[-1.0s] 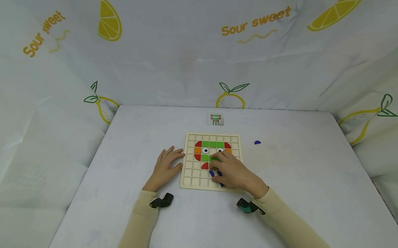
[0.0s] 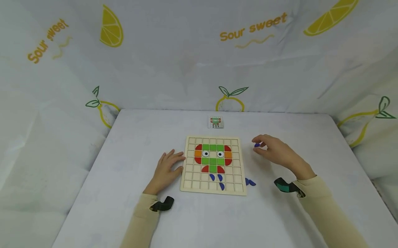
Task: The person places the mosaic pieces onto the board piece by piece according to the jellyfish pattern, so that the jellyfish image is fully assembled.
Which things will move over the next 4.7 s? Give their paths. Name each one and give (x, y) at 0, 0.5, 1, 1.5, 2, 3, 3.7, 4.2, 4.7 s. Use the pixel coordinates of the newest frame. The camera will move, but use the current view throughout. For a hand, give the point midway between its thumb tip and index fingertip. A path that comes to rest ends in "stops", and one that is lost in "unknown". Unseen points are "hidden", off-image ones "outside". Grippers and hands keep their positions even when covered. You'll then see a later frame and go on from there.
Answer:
blue semicircle mosaic piece: (257, 145) (257, 145) (257, 145) (257, 146) (256, 150) (248, 151) (233, 161) (224, 169) (215, 180)
right hand: (258, 147) (260, 145) (261, 147) (262, 148) (261, 153) (252, 153) (238, 159) (229, 169) (219, 180)

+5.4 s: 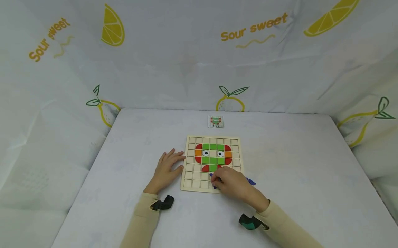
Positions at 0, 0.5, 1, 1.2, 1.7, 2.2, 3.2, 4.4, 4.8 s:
blue semicircle mosaic piece: (252, 183) (252, 183) (252, 183) (252, 183) (252, 183) (252, 181) (252, 179) (221, 167) (210, 171)
right hand: (217, 185) (217, 185) (218, 183) (222, 178) (242, 169) (254, 179) (256, 179) (227, 168) (216, 173)

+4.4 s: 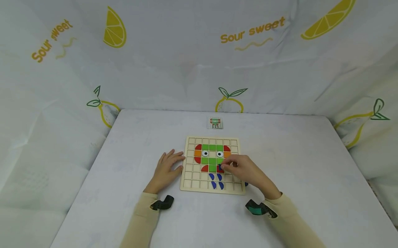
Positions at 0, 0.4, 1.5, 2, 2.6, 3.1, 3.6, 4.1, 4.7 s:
blue semicircle mosaic piece: (221, 167) (210, 171) (203, 175) stops
blue semicircle mosaic piece: (246, 184) (246, 184) (246, 184) (246, 184) (246, 184) (246, 184) (246, 184) (246, 182) (244, 173)
right hand: (226, 168) (215, 173) (212, 179) (222, 168) (242, 168) (252, 175) (254, 182) (251, 186) (249, 176)

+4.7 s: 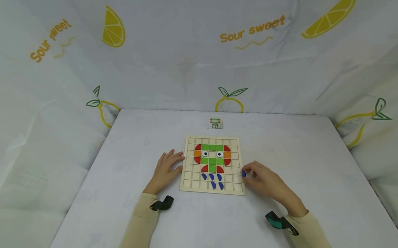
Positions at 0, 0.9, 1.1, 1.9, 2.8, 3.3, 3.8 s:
blue semicircle mosaic piece: (244, 174) (216, 170) (211, 171) (205, 183) stops
right hand: (249, 177) (220, 174) (215, 175) (208, 185) stops

